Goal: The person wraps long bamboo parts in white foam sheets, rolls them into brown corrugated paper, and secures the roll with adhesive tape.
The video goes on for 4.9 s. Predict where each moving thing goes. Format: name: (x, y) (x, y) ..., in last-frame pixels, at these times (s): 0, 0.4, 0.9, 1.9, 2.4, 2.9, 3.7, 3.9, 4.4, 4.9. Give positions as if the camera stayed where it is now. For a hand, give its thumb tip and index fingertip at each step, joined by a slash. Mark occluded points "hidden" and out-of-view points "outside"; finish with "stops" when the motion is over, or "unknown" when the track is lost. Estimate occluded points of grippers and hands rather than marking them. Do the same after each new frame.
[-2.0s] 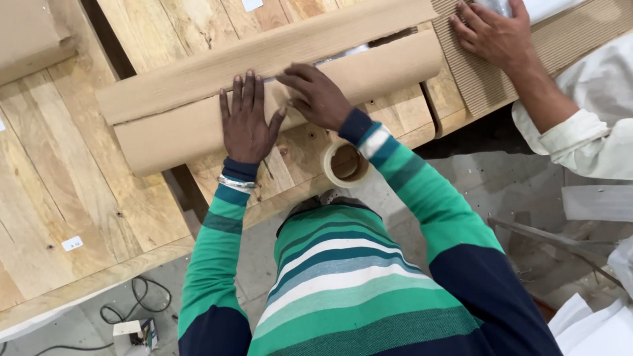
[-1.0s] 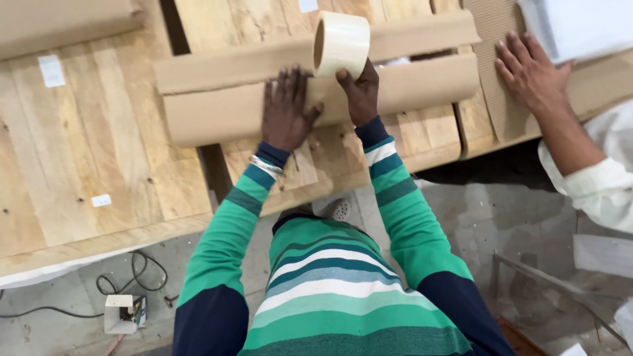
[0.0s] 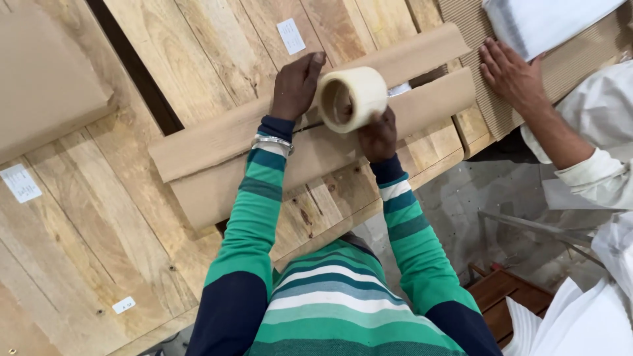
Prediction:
roll of clear adhesive tape: (352, 99) (393, 100) (373, 95) (338, 75) (338, 77) (338, 79) (344, 110) stops
left hand: (318, 55)/(322, 54) (319, 56)/(320, 62) (321, 54)/(321, 59) (311, 52)/(324, 56) (317, 59)/(322, 47) (319, 54)/(324, 53) (314, 49)/(308, 58) (316, 54)/(310, 62) (328, 66)/(326, 59) (335, 64)/(319, 76)
right hand: (375, 116)/(363, 101) (415, 101)/(397, 93) (419, 97)/(395, 93) (333, 70)/(336, 62) (334, 89)/(339, 57) (337, 92)/(341, 63) (350, 124)/(353, 103) stops

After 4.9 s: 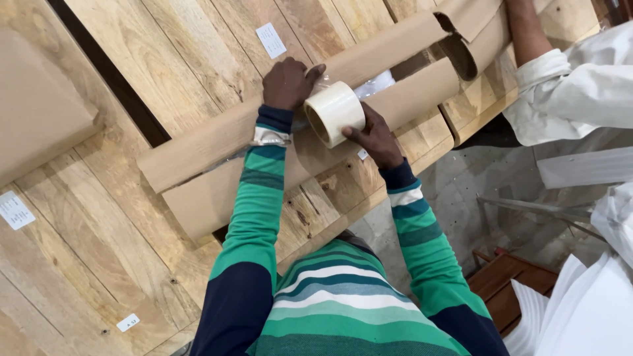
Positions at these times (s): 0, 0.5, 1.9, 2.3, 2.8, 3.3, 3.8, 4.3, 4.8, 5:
long brown corrugated paper roll: (302, 124) (302, 123) (316, 126) (321, 123) (315, 123) (322, 123) (317, 125) (313, 122) (311, 120) (315, 117)
roll of clear adhesive tape: (334, 114) (352, 162) (361, 174) (361, 172) (361, 175) (362, 174) (358, 180) (356, 181) (363, 172) (363, 167)
left hand: (321, 65)/(306, 78) (326, 70)/(303, 82) (307, 113)/(323, 103) (350, 138)/(338, 104) (347, 97)/(323, 64) (337, 183)/(336, 168) (329, 180)/(326, 153) (328, 173)/(324, 146) stops
right hand: (344, 129)/(344, 106) (350, 139)/(343, 138) (358, 156)/(354, 153) (357, 156)/(353, 151) (357, 156)/(353, 153) (358, 161)/(356, 157) (355, 162)/(352, 160) (354, 162)/(352, 164) (363, 150)/(361, 155) (366, 140)/(364, 145)

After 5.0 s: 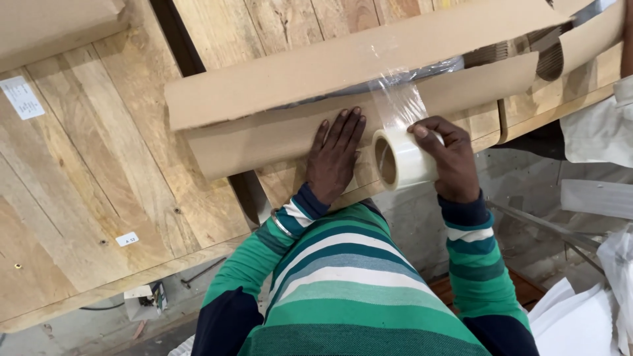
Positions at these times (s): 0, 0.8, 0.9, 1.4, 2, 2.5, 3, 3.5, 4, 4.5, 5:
long brown corrugated paper roll: (361, 84) (355, 88) (356, 88) (349, 93) (358, 87) (357, 87) (360, 88) (371, 84) (375, 85) (377, 91) outside
roll of clear adhesive tape: (404, 157) (393, 168) (391, 169) (389, 173) (390, 171) (393, 175) (398, 172) (397, 170) (399, 167) (414, 153) outside
left hand: (359, 154)/(361, 118) (352, 145)/(363, 116) (354, 144)/(364, 115) (357, 144)/(361, 113) (354, 134)/(364, 104) (356, 132)/(365, 104) (366, 144)/(367, 115) (241, 156)/(219, 137) (238, 152)/(237, 129) (227, 169)/(229, 160) (148, 8)/outside
right hand: (416, 129)/(411, 132) (389, 144)/(388, 146) (390, 146)/(388, 147) (391, 147)/(388, 150) (391, 149)/(389, 150) (387, 148)/(387, 154) (390, 140)/(386, 138) (390, 139)/(386, 136) (392, 136)/(389, 130) (413, 119)/(409, 113) outside

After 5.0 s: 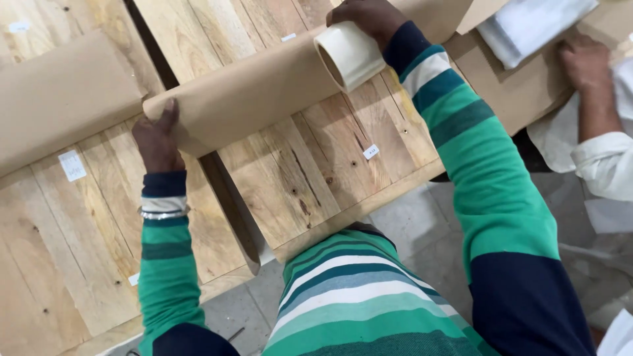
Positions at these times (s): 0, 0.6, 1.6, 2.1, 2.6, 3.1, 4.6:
long brown corrugated paper roll: (302, 69) (312, 45) (312, 61) (305, 65) (306, 75) stops
roll of clear adhesive tape: (349, 55) (338, 47) (327, 53) (324, 69) (334, 111) (345, 134) (348, 130)
left hand: (173, 105)/(171, 101) (301, 28)/outside (291, 45)/(283, 24) (316, 115)/(293, 52) (305, 102)/(296, 57) (323, 69)/(309, 38) (201, 154)/(195, 152)
right hand: (332, 20)/(329, 23) (328, 10)/(326, 13) (322, 26)/(324, 28) (322, 55)/(326, 45) (330, 94)/(331, 94) (330, 108)/(331, 112) (334, 107)/(335, 108)

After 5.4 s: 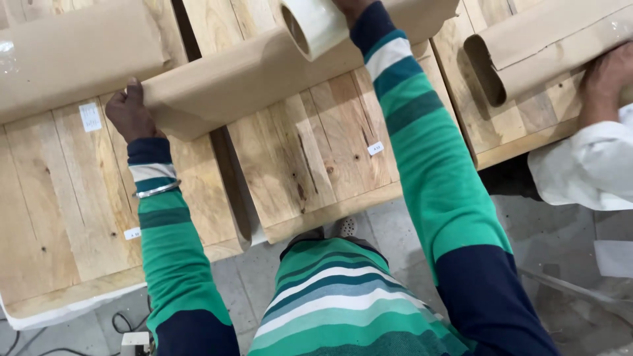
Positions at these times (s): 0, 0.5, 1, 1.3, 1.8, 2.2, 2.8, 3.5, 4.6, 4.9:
long brown corrugated paper roll: (297, 61) (307, 62) (329, 77) (334, 90) (335, 98) (336, 108) (338, 109) (346, 104) (328, 105) (331, 95)
roll of clear adhesive tape: hidden hidden hidden (317, 29) (370, 150) (375, 166) (378, 171) (380, 173) (398, 215) (396, 212)
left hand: (133, 78)/(137, 102) (297, 97)/(265, 41) (324, 109)/(287, 47) (341, 145)/(310, 77) (345, 142)/(312, 83) (356, 78)/(336, 48) (373, 135)/(377, 129) (381, 139)/(379, 136) (368, 166)/(373, 119) (372, 176)/(373, 136)

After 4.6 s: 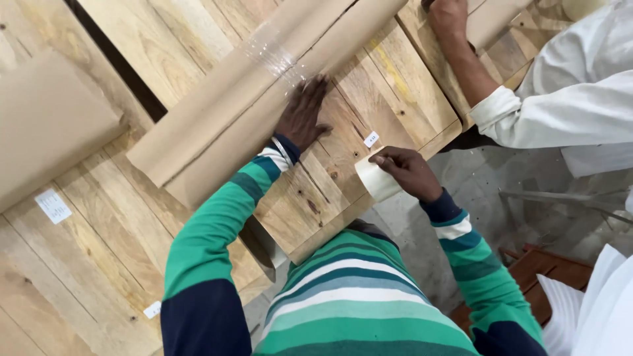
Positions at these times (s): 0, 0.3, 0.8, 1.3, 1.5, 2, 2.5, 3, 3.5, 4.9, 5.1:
long brown corrugated paper roll: (272, 79) (272, 66) (269, 57) (305, 124) (300, 116) (286, 112) (272, 108) (263, 124) (270, 132) (269, 129) (271, 123)
roll of clear adhesive tape: (379, 176) (376, 174) (375, 167) (373, 180) (370, 181) (350, 185) (331, 186) (324, 202) (324, 202) hidden hidden
left hand: (333, 132)/(325, 82) (339, 142)/(329, 100) (316, 91)/(296, 41) (330, 159)/(318, 127) (231, 152)/(198, 142) (160, 186)/(172, 182) (145, 185)/(157, 178) (160, 180)/(159, 181) (159, 195)/(163, 194) (160, 200)/(156, 194) (157, 195)/(154, 189)
right hand: (379, 159)/(373, 163) (379, 160)/(372, 162) (375, 155)/(368, 156) (363, 191)/(355, 187) (362, 203)/(348, 197) (344, 205)/(319, 184) (339, 202)/(303, 173) (174, 197)/(144, 195) (161, 183)/(152, 185) (170, 193)/(163, 191) (166, 190)/(162, 187)

